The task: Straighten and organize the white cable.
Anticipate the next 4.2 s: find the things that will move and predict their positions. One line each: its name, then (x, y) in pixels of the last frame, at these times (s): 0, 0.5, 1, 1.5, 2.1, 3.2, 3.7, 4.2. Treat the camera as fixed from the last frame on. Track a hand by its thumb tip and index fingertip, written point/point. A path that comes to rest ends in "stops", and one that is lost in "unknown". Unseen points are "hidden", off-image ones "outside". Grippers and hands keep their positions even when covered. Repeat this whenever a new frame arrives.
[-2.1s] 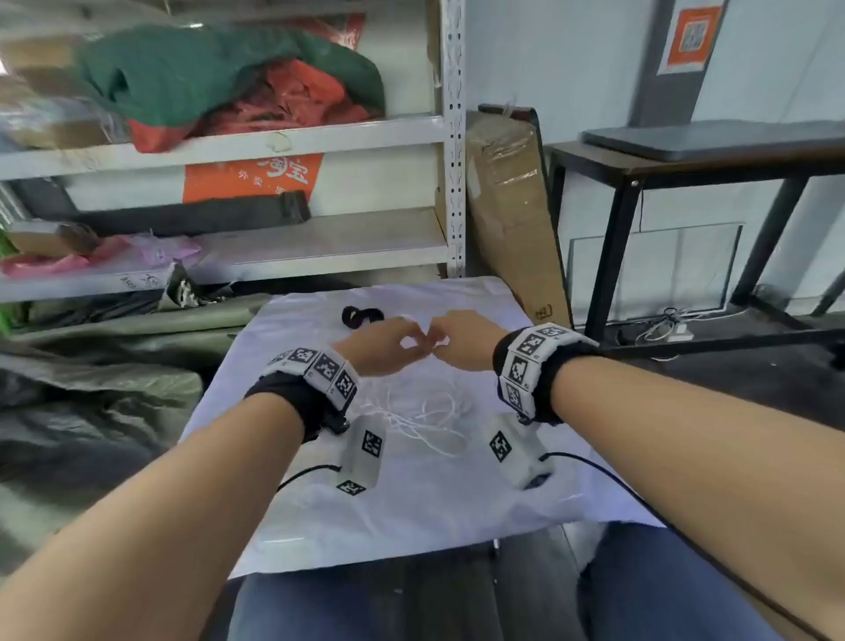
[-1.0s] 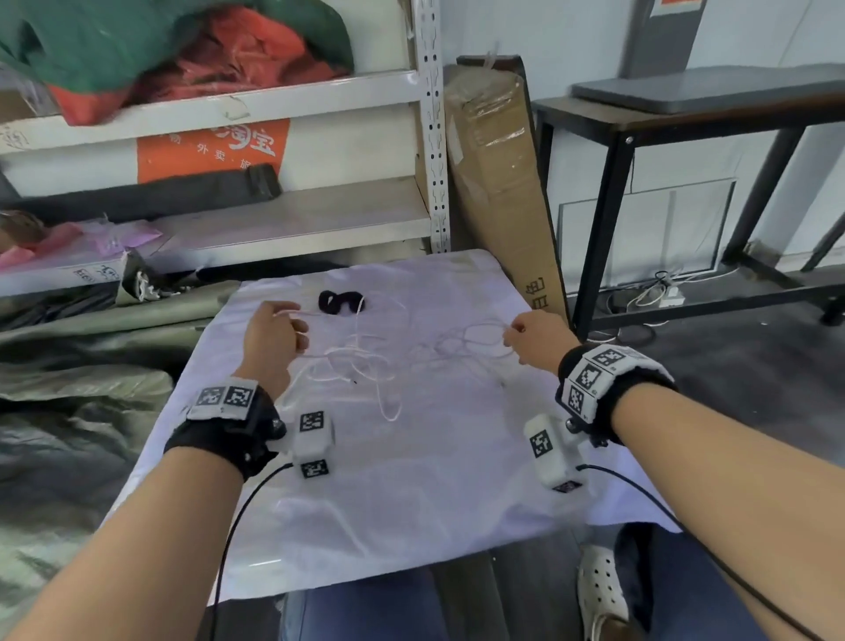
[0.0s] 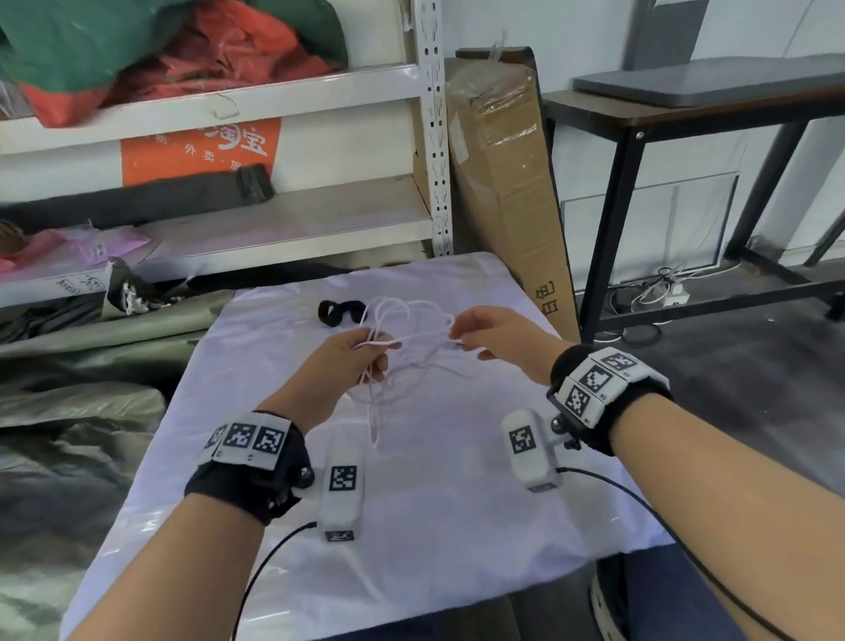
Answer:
white cable: (400, 346) (410, 362) (412, 359) (430, 369) (420, 354) (424, 375) (425, 369) (432, 372)
left hand: (386, 342)/(400, 349) (409, 368)/(418, 350) (334, 337)/(366, 319) (424, 343)/(427, 350) (340, 319)/(356, 304) (426, 349)/(429, 346) (399, 344)/(394, 320) (443, 349)/(443, 352)
right hand: (462, 338)/(450, 330) (458, 357)/(443, 325) (482, 342)/(484, 351) (492, 359)/(472, 350) (491, 338)/(489, 343) (452, 359)/(450, 339) (477, 332)/(469, 327) (491, 320)/(473, 322)

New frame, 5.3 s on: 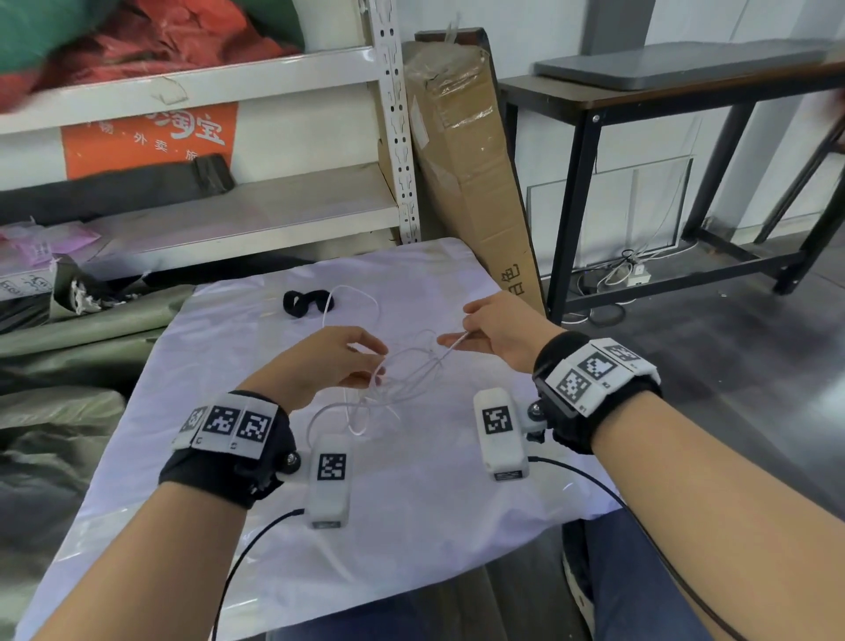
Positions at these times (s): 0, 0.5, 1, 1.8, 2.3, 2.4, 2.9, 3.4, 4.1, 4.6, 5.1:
white cable: (396, 370) (387, 350) (396, 349) (379, 327) (376, 326) (383, 332) (419, 324) (391, 291) (366, 335) (376, 333) (366, 341)
left hand: (380, 358)/(385, 355) (353, 270)/(374, 276) (350, 282)/(368, 266) (300, 236)/(332, 301) (308, 210)/(342, 235) (315, 230)/(325, 234) (397, 372)/(398, 323) (312, 286)/(316, 263) (301, 324)/(319, 299) (355, 327)/(358, 320) (353, 299)/(366, 283)
right hand: (463, 327)/(455, 321) (403, 298)/(407, 278) (453, 266)/(441, 279) (445, 290)/(449, 245) (383, 287)/(383, 305) (421, 274)/(428, 292) (488, 272)/(476, 284) (525, 267)/(516, 262) (477, 285)/(456, 274) (468, 306)/(438, 290) (420, 261)/(423, 279)

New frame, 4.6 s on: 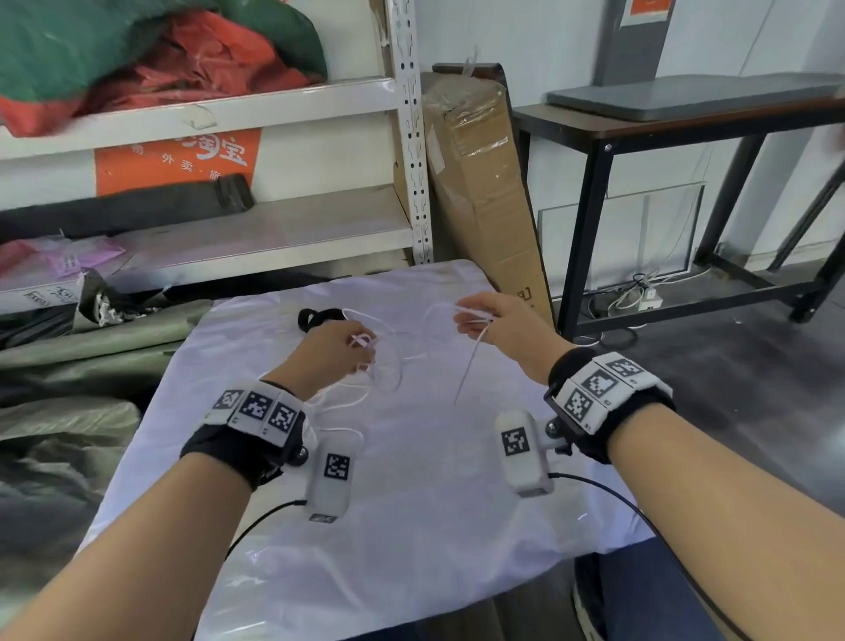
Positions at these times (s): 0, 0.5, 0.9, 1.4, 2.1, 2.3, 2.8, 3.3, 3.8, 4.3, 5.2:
white cable: (389, 354) (380, 362) (378, 370) (381, 354) (415, 363) (418, 356) (416, 352) (406, 380) (408, 389) (408, 389) (386, 358)
left hand: (369, 347)/(372, 340) (369, 320)/(382, 305) (370, 327)/(386, 313) (301, 329)/(290, 302) (406, 338)/(407, 298) (402, 336)/(390, 348) (419, 333)/(432, 313) (384, 339)/(409, 320) (408, 315)/(418, 297) (398, 385)/(377, 376) (345, 289)/(362, 300)
right hand: (482, 329)/(452, 313) (435, 285)/(438, 302) (430, 305)/(421, 323) (470, 287)/(454, 294) (442, 304)/(436, 324) (447, 322)/(444, 338) (474, 317)/(454, 310) (448, 324)/(429, 321) (394, 348)/(388, 346) (426, 316)/(418, 326) (452, 331)/(442, 348)

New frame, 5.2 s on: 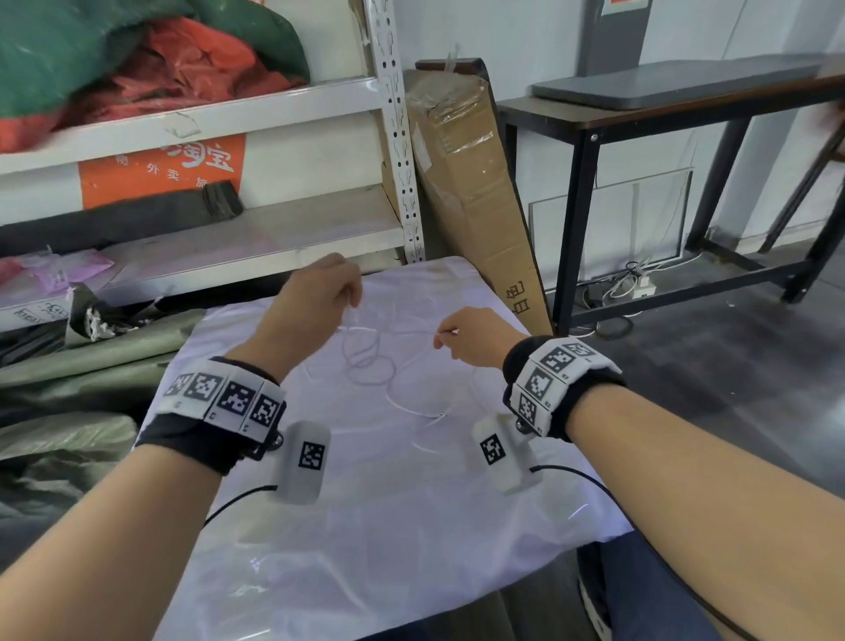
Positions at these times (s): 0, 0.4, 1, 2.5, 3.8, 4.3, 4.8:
white cable: (380, 359) (406, 383) (392, 371) (386, 346) (393, 344) (365, 371) (380, 352)
left hand: (336, 293)/(353, 302) (393, 322)/(379, 317) (329, 294)/(336, 304) (372, 359)/(370, 350) (415, 370)/(420, 356) (331, 324)/(344, 317) (319, 254)/(331, 249)
right hand: (445, 329)/(436, 346) (407, 340)/(398, 346) (459, 318)/(445, 333) (446, 257)/(431, 272) (453, 261)/(437, 265) (487, 315)/(449, 308) (471, 360)/(423, 340)

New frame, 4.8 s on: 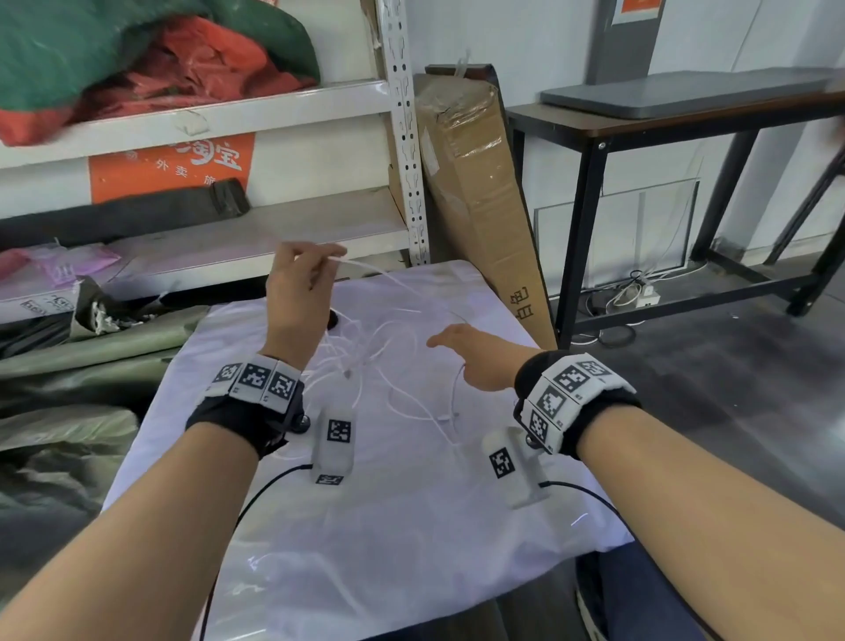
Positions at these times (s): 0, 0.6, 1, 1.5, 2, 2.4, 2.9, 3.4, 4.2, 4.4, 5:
white cable: (383, 354) (387, 350) (385, 354) (396, 367) (396, 338) (415, 371) (390, 332) (388, 345) (388, 371) (385, 371) (388, 363)
left hand: (326, 255)/(337, 250) (380, 269)/(381, 281) (370, 239)/(391, 251) (395, 381)/(398, 380) (333, 405)/(353, 373) (410, 313)/(423, 305) (349, 320)/(359, 332) (421, 383)/(425, 383) (399, 377)/(400, 375) (393, 349)/(395, 354) (425, 352)/(432, 343)
right hand: (474, 364)/(426, 343) (449, 332)/(429, 341) (378, 313)/(370, 314) (488, 215)/(466, 236) (463, 270)/(445, 292) (415, 312)/(404, 340) (494, 253)/(481, 255) (470, 278)/(466, 265) (466, 333)/(450, 339) (459, 345)/(443, 352) (430, 341)/(421, 378)

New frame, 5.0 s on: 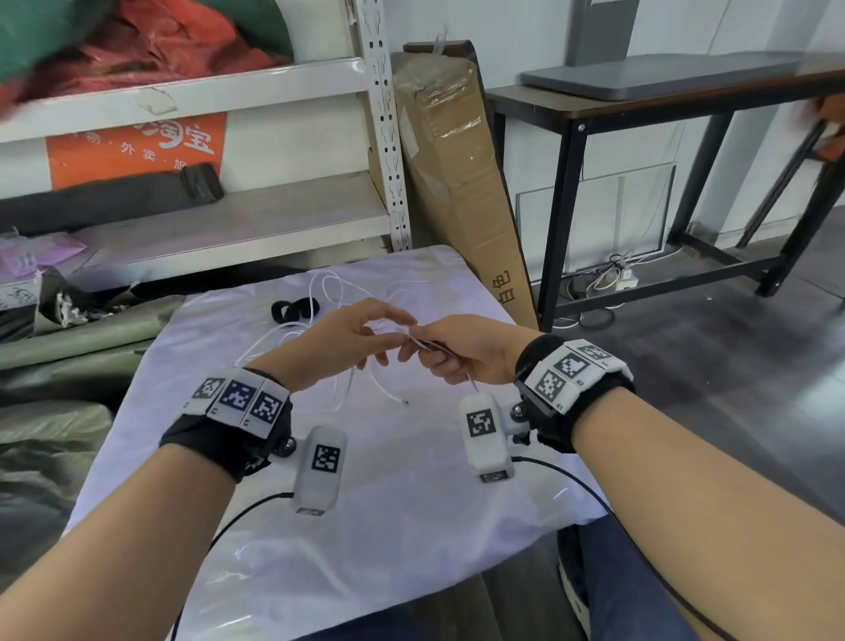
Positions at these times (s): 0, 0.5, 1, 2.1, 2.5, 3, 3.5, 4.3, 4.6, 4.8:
white cable: (370, 346) (369, 330) (373, 339) (375, 317) (364, 308) (366, 322) (367, 330) (352, 335) stops
left hand: (407, 334)/(414, 325) (387, 311)/(403, 317) (384, 309)/(402, 304) (351, 244)/(358, 219) (341, 240)/(343, 214) (323, 266)/(327, 242) (331, 279)/(334, 252) (325, 302)/(330, 289) (432, 383)/(443, 385) (409, 399)/(423, 400)
right hand: (412, 324)/(404, 361) (416, 329)/(403, 355) (437, 345)/(419, 360) (400, 317)/(374, 313) (386, 309)/(354, 295) (384, 314)/(370, 321) (369, 330)/(356, 363) (403, 315)/(405, 327) (452, 280)/(445, 287) (484, 283)/(475, 296)

